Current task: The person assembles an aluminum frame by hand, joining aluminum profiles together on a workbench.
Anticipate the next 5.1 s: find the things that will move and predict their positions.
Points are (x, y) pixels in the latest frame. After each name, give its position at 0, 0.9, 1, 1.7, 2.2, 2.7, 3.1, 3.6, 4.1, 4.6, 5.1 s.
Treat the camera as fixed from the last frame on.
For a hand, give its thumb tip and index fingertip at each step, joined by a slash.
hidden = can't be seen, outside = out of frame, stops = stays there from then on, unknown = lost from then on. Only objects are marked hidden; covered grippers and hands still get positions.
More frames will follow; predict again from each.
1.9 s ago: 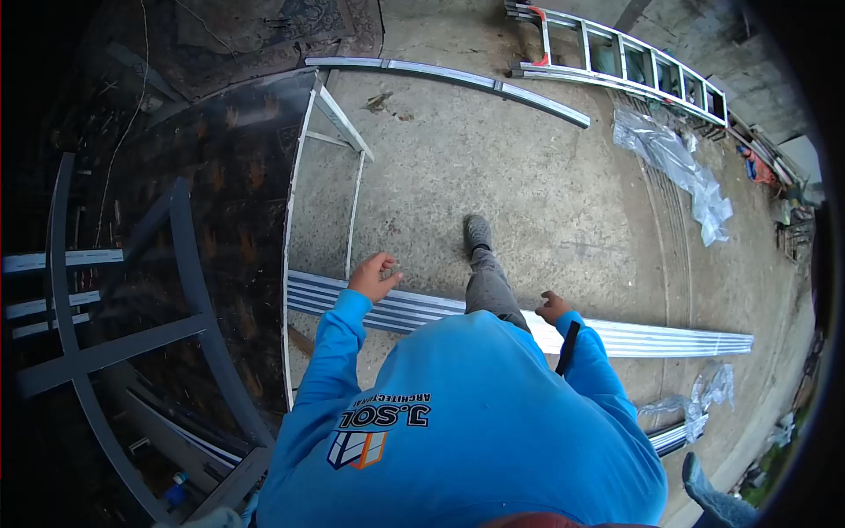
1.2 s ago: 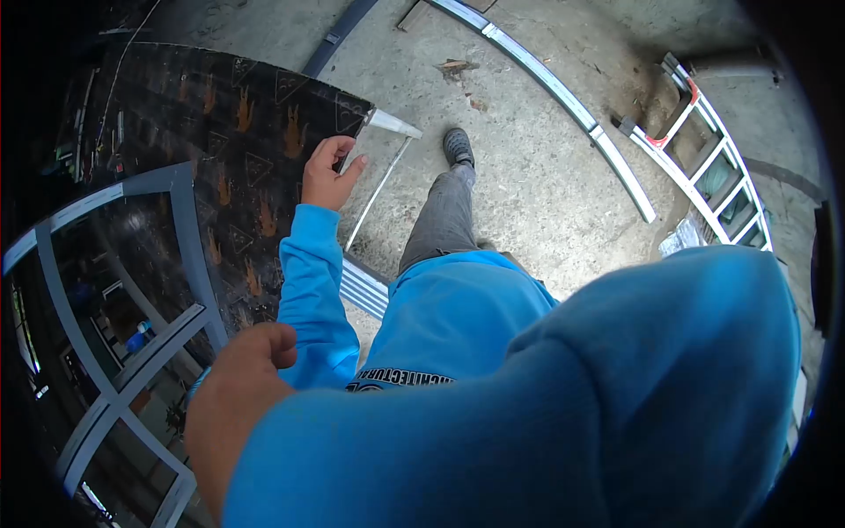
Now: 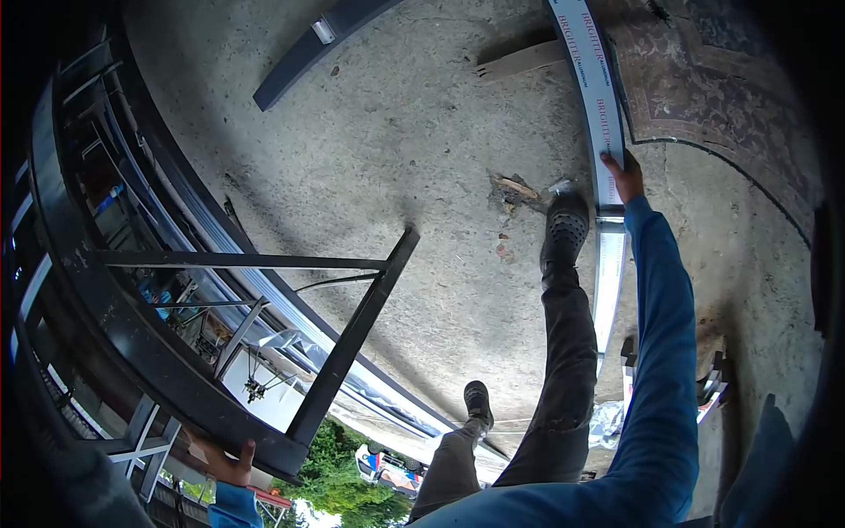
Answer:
L-shaped aluminum profile with brackets: (607, 191) outside outside outside outside outside (288, 525) (259, 496) (227, 464) (206, 435) (180, 397)
left hand: (249, 444)/(186, 418) (313, 505)/(276, 499) (350, 504)/(334, 499) outside outside outside (281, 525)/(272, 520) (267, 492)/(264, 484) (233, 451)/(232, 448) (210, 432)/(209, 429) (179, 396)/(177, 393)
right hand: (603, 156)/(608, 153) outside outside outside outside outside (286, 527)/(279, 522) (258, 501)/(253, 495) (226, 469)/(222, 463) (201, 437)/(198, 431) (172, 399)/(171, 393)

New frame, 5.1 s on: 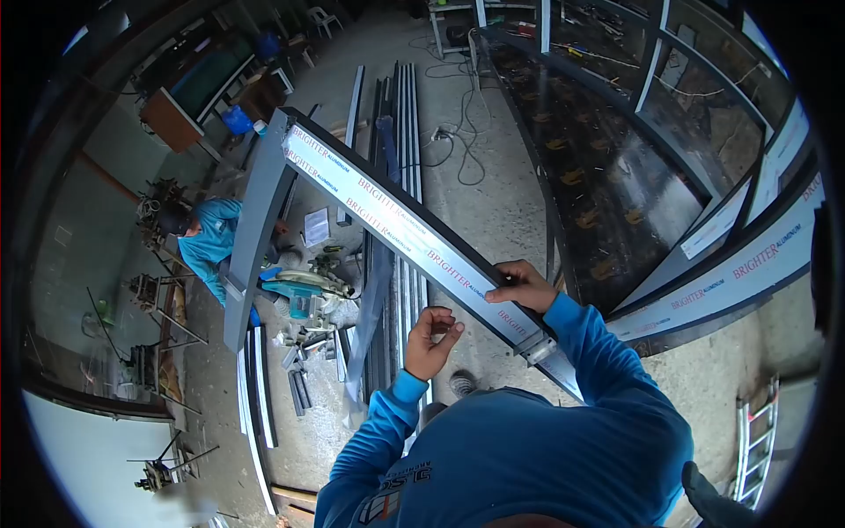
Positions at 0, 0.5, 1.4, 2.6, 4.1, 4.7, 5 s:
L-shaped aluminum profile with brackets: (515, 323) (519, 243) (508, 101) (477, 14) (465, 23) (471, 69) (472, 78)
left hand: (461, 329)/(449, 317) (474, 178)/(493, 185) (489, 72)/(505, 81) outside (446, 51)/(461, 38) (440, 50)/(461, 49) (448, 57)/(469, 58)
right hand: (490, 299)/(484, 287) (506, 214)/(506, 206) (524, 142)/(537, 150) (478, 50)/(493, 47) (473, 3)/outside (485, 93)/(496, 99) (478, 106)/(489, 111)

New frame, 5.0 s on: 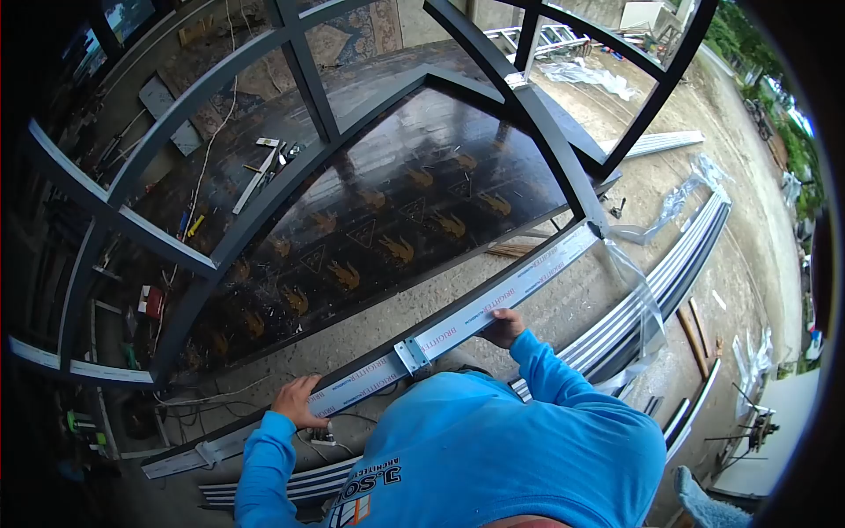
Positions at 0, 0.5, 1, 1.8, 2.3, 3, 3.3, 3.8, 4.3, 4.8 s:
L-shaped aluminum profile with brackets: (429, 343) (433, 338) (418, 327) (405, 331) (401, 325) (394, 236) (402, 216) (412, 211) stops
large dark gray aluminum grid frame: (291, 29) (291, 29) (291, 29) (300, 64) (303, 45) outside outside (307, 6) (282, 25) (267, 41)
left hand: (326, 422)/(318, 379) (341, 407)/(340, 372) (303, 312)/(292, 301) (313, 65)/(303, 62) (311, 51)/(306, 49) (299, 20)/(293, 15) (295, 26)/(291, 23) (292, 47)/(296, 43) (304, 56)/(300, 51) (280, 21)/(289, 23)
right hand: (497, 313)/(477, 305) (494, 309)/(480, 307) (475, 292)/(462, 296) (459, 303)/(455, 305) (455, 299)/(451, 301) (449, 201)/(439, 211) (450, 182)/(443, 194) (487, 92)/(487, 95) (507, 50)/(522, 49) (535, 14)/(543, 12)

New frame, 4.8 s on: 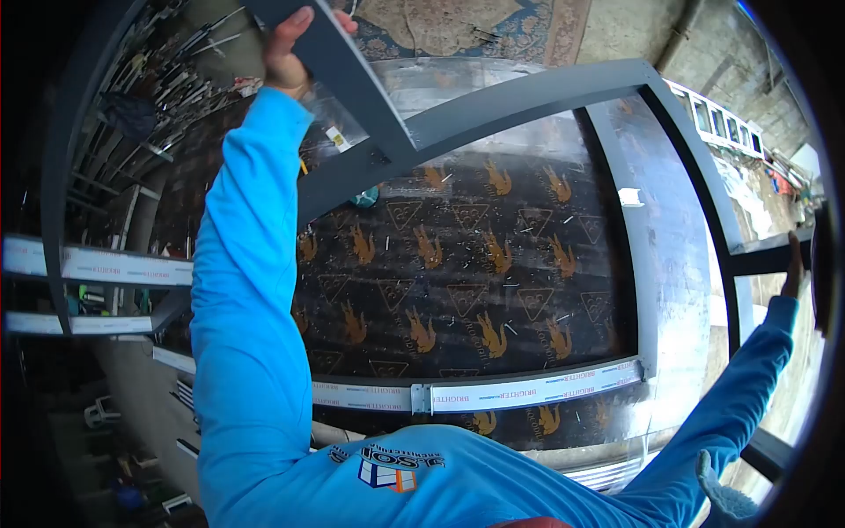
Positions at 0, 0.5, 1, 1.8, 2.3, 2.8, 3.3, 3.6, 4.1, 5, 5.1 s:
large dark gray aluminum grid frame: (310, 33) (188, 47) (243, 290) (408, 389) (444, 364) (481, 339) (499, 419) (520, 443) hidden (285, 136) (308, 121)
left hand: (302, 15)/(343, 11) (118, 246)/(169, 191) (279, 414)/(314, 395) (412, 467)/(428, 456) (445, 433)/(459, 426) (470, 439)/(479, 439) (487, 429)/(493, 421) (503, 430)/(504, 422) unknown
right hand: (783, 223)/(790, 222) (722, 153)/(728, 125) unknown

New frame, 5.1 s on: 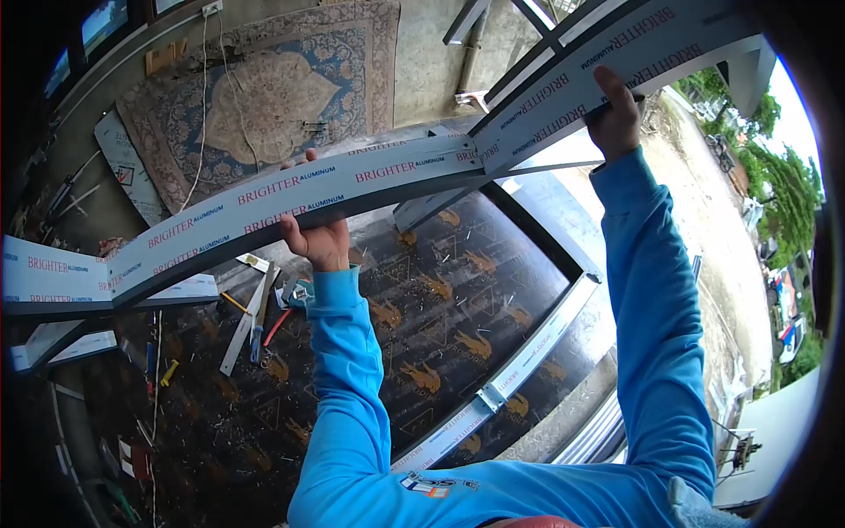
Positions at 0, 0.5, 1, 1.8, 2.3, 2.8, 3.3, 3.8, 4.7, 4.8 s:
large dark gray aluminum grid frame: (396, 172) (421, 159) (751, 331) (775, 347) (775, 353) (777, 357) (760, 356) (651, 484) (563, 457) (554, 328)
left hand: (279, 222)/(284, 165) (167, 246)/(164, 153) outside outside outside unknown
right hand: (603, 74)/(596, 55) (695, 12)/outside (788, 219)/(781, 209) (794, 221)/(787, 215) (806, 234)/(799, 231) (811, 242)/(805, 241) (799, 228)/(793, 231) unknown

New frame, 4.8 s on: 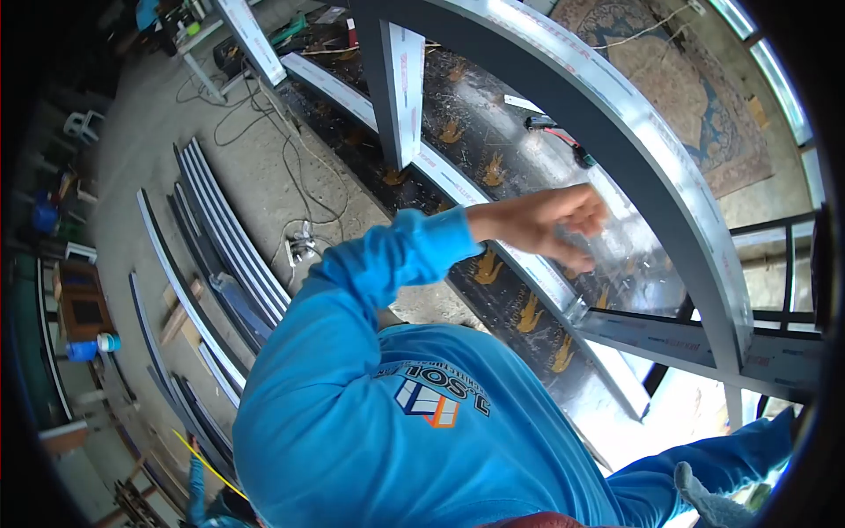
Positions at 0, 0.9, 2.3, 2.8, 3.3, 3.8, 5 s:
large dark gray aluminum grid frame: (713, 290) (467, 32) outside outside outside outside outside
left hand: (583, 269)/(603, 222) (243, 42)/(231, 40) (256, 20)/(265, 13) (276, 16)/(284, 10) (277, 18)/(284, 13) (277, 23)/(285, 16) (283, 10)/(292, 3)

